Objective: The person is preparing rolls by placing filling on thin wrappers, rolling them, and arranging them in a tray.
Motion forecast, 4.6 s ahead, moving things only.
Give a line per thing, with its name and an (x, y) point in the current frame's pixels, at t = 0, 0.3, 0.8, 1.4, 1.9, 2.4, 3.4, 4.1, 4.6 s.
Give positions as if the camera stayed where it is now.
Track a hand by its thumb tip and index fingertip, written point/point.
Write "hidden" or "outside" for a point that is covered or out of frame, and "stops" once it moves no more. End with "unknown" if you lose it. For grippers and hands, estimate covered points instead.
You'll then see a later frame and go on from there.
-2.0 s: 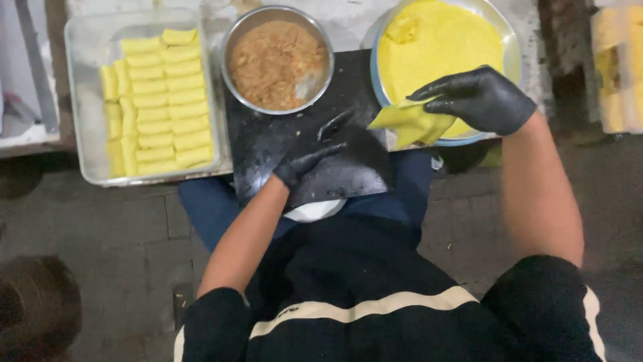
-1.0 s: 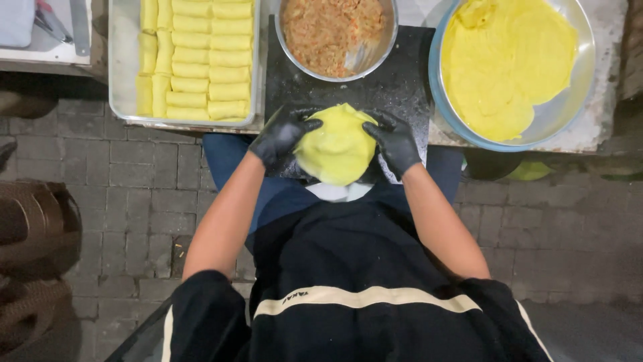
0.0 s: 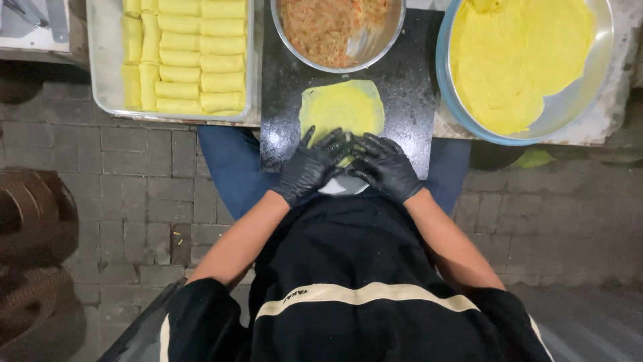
portion of orange-brown filling: hidden hidden hidden hidden hidden (345, 73) (340, 71) (332, 145) (327, 140)
left hand: (342, 167)/(348, 147) (330, 174)/(339, 151) (318, 151)/(322, 123) (320, 152)/(321, 126) (327, 101)/(328, 81) (328, 87)/(321, 85) (330, 88)/(323, 72) (318, 151)/(321, 143) (319, 150)/(319, 132)
right hand: (351, 169)/(355, 155) (370, 171)/(368, 163) (367, 30)/(352, 4) (359, 50)/(356, 38) (364, 70)/(358, 55) (352, 81)/(349, 70) (349, 74)/(336, 63) (332, 153)/(333, 135) (333, 159)/(331, 137)

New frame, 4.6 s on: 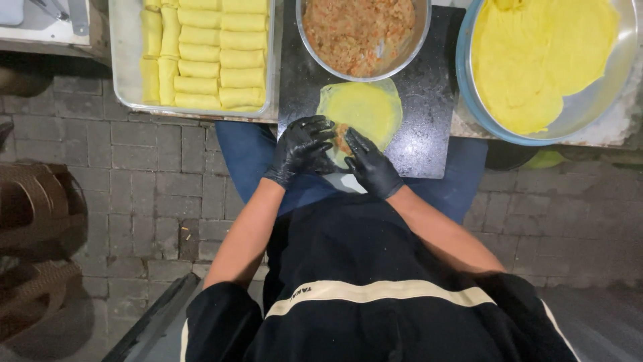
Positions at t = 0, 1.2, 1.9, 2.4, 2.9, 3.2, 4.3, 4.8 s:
left hand: (333, 148)/(334, 130) (353, 151)/(359, 131) (329, 130)/(333, 120) (319, 141)/(322, 133) (328, 147)/(330, 149) (338, 150)/(326, 144) (338, 151)/(328, 144) (345, 127)/(337, 122)
right hand: (346, 156)/(345, 134) (364, 154)/(366, 146) (369, 158)/(370, 152) (423, 30)/(445, 18) (376, 85)/(380, 92) (340, 166)/(348, 151) (338, 162)/(350, 153) (357, 134)/(366, 130)

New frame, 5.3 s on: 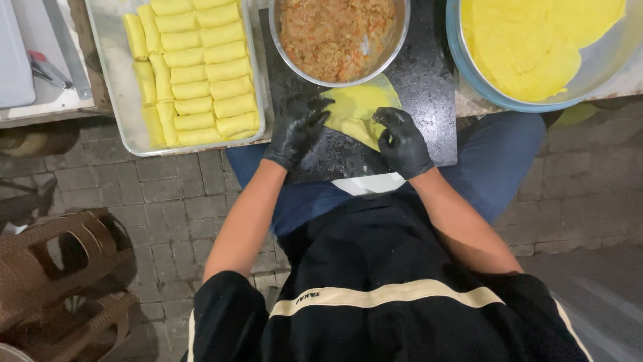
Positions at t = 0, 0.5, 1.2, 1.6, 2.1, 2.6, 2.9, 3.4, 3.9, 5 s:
thin yellow wrapper: (361, 112) (360, 112) (363, 110) (357, 108) (351, 110) (342, 111) (355, 106) (347, 110) (348, 116) (360, 123)
left hand: (330, 112)/(326, 95) (347, 141)/(351, 123) (360, 149)/(364, 132) (376, 151)/(367, 142) (362, 145)/(359, 142) (350, 138)/(336, 137) (359, 139)/(353, 137) (356, 149)/(363, 140) (342, 140)/(341, 134) (342, 113)/(337, 106)
right hand: (381, 130)/(375, 118) (352, 145)/(355, 127) (382, 160)/(389, 145) (383, 157)/(387, 138) (384, 132)/(384, 126) (366, 121)/(361, 107) (386, 118)/(391, 109) (374, 134)/(374, 124) (371, 116)/(366, 105) (350, 104)/(346, 95)

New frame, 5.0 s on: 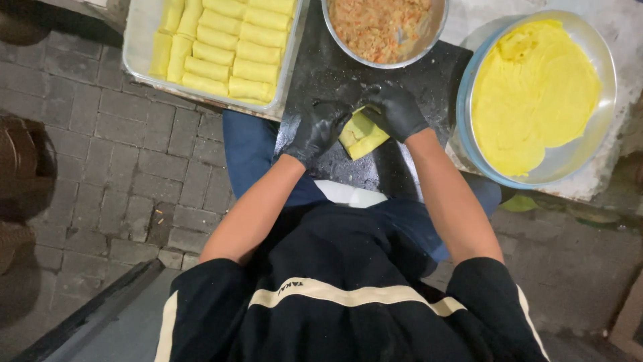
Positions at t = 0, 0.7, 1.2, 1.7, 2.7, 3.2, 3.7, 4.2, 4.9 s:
thin yellow wrapper: (362, 134) (359, 127) (369, 123) (372, 123) (376, 118) (380, 116) (381, 113) stops
left hand: (348, 119)/(346, 111) (351, 155)/(349, 145) (332, 145)/(350, 125) (341, 135)/(349, 132) (375, 120)/(374, 90) (366, 121)/(374, 115) (372, 123)/(380, 98) (367, 111)/(371, 101) (375, 105)/(372, 100)
right hand: (362, 112)/(362, 102) (370, 117)/(367, 102) (359, 145)/(365, 120) (346, 160)/(359, 140) (359, 154)/(379, 139) (366, 143)/(377, 131) (378, 135)/(391, 126) (381, 130)/(390, 127) (379, 124)/(388, 119)

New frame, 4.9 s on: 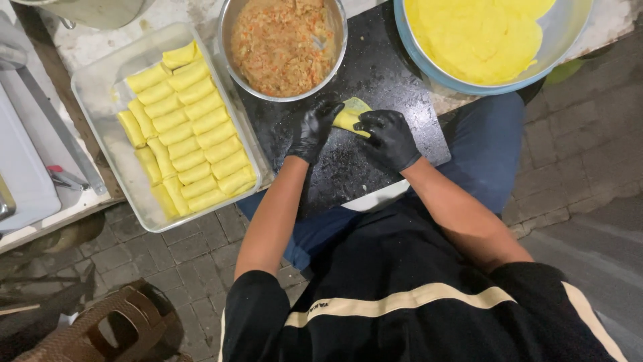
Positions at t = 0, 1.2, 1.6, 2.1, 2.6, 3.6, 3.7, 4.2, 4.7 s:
thin yellow wrapper: (351, 117) (350, 119) (354, 118) (353, 112) (363, 115) (348, 188) (341, 191) (212, 157) (175, 67)
left hand: (347, 110)/(341, 107) (344, 117)/(341, 108) (349, 116)/(339, 110) (344, 110)/(339, 103) (357, 125)/(357, 99) (361, 197)/(354, 191) (360, 205)/(352, 194) (230, 151)/(230, 146) (166, 76)/(169, 50)
right hand: (355, 136)/(359, 128) (362, 111)/(365, 109) (354, 126)/(358, 115) (370, 100)/(374, 99) (357, 117)/(358, 103) (357, 188)/(352, 169) (348, 194)/(339, 173) (335, 123)/(330, 103) (333, 119)/(325, 106)

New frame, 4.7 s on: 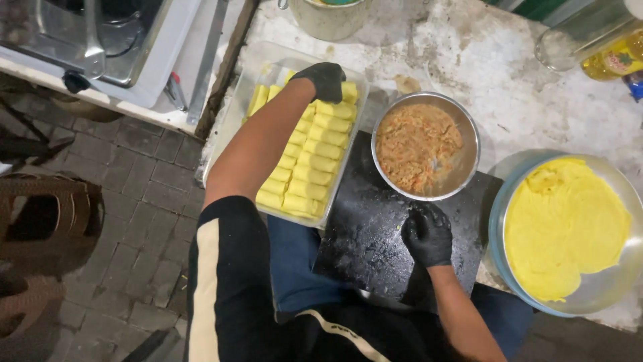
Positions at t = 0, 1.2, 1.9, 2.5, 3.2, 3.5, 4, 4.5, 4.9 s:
thin yellow wrapper: hidden hidden hidden (581, 228) (589, 218) (593, 226) (585, 230) (585, 253) (622, 290)
left hand: (332, 97)/(344, 80) (351, 105)/(357, 86) (344, 163)/(349, 143) (428, 262)/(441, 240) (430, 254)/(446, 237) (431, 254)/(446, 235) (431, 254)/(446, 235) (421, 257)/(433, 233) (416, 257)/(428, 234)
right hand: (412, 221)/(413, 207) (408, 221)/(411, 209) (426, 237)/(429, 228) (609, 223)/(603, 209) (592, 202)/(591, 203) (598, 220)/(596, 200) (600, 233)/(593, 225) (608, 274)/(599, 264) outside/(642, 292)

